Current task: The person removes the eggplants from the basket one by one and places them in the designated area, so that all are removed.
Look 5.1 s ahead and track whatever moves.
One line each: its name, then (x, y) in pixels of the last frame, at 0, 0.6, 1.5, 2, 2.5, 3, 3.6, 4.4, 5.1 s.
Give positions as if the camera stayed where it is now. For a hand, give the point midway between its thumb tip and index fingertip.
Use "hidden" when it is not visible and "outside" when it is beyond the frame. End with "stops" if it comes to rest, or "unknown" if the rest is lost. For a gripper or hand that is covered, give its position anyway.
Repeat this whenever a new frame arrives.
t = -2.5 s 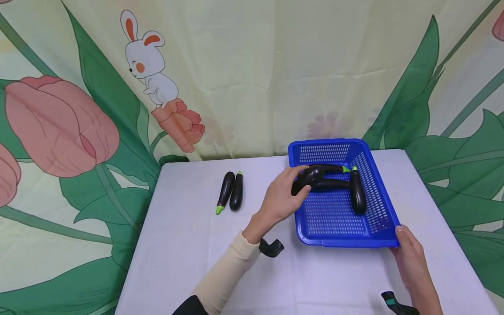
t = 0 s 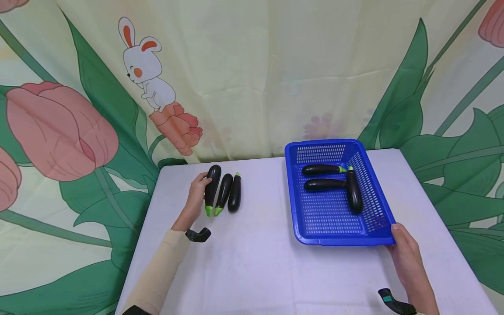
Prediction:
left hand: (212, 176) (210, 175) (217, 176) (218, 176) (218, 177) (217, 177) (217, 173) (238, 167) (272, 168)

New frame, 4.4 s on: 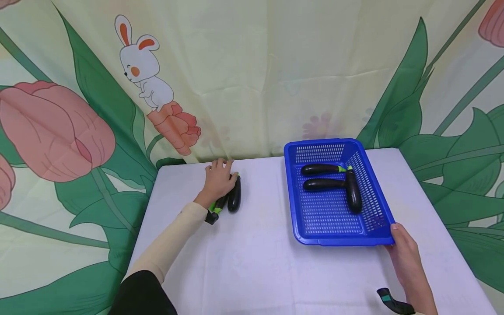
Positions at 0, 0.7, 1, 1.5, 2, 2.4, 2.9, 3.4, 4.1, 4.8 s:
left hand: (237, 167) (271, 168) (286, 171) (310, 170) (328, 173) (334, 177) (336, 181) (338, 182) (333, 183) (330, 185)

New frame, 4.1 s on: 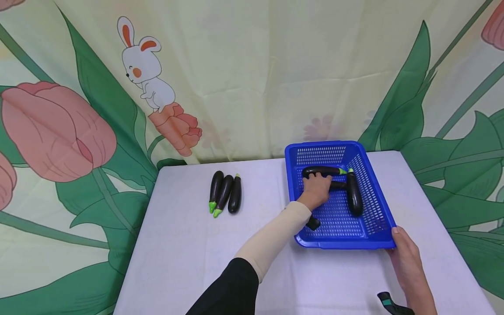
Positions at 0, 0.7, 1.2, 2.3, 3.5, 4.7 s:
dark purple eggplant: (332, 186) (331, 186) (328, 181) (310, 170) (254, 188) (247, 193)
left hand: (334, 185) (331, 187) (327, 183) (308, 175) (257, 194) (248, 196)

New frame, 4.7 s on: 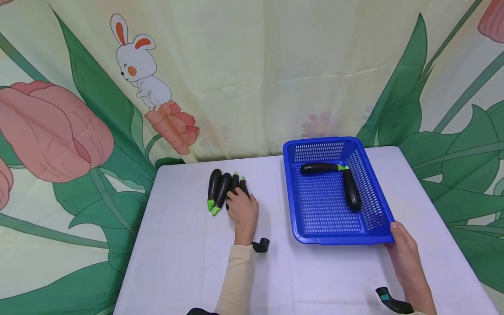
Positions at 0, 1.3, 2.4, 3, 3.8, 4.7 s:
dark purple eggplant: (245, 191) (252, 193) (253, 199) stops
left hand: (246, 193) (250, 192) (287, 187) (317, 184) (337, 182) (350, 187)

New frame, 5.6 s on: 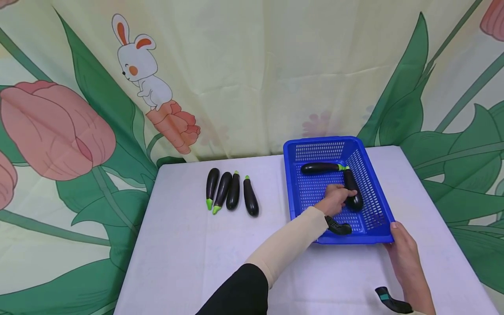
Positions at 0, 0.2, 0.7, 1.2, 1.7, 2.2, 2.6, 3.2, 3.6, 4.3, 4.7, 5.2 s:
dark purple eggplant: (353, 189) (354, 189) (353, 189) (350, 187) (339, 179) (318, 168) (299, 164) (267, 160) (243, 158) (210, 169) (202, 177) (198, 182)
left hand: (355, 191) (357, 190) (358, 190) (354, 187) (343, 180) (322, 169) (301, 163) (268, 160) (242, 157) (208, 169) (199, 175) (197, 183)

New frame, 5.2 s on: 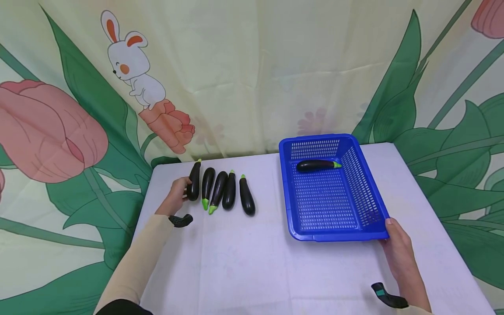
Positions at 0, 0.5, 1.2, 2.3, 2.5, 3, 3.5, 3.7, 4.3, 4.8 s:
left hand: (193, 183) (194, 186) (195, 183) (194, 184) (193, 181) (200, 176) (221, 169) (232, 168) (261, 167) (290, 165)

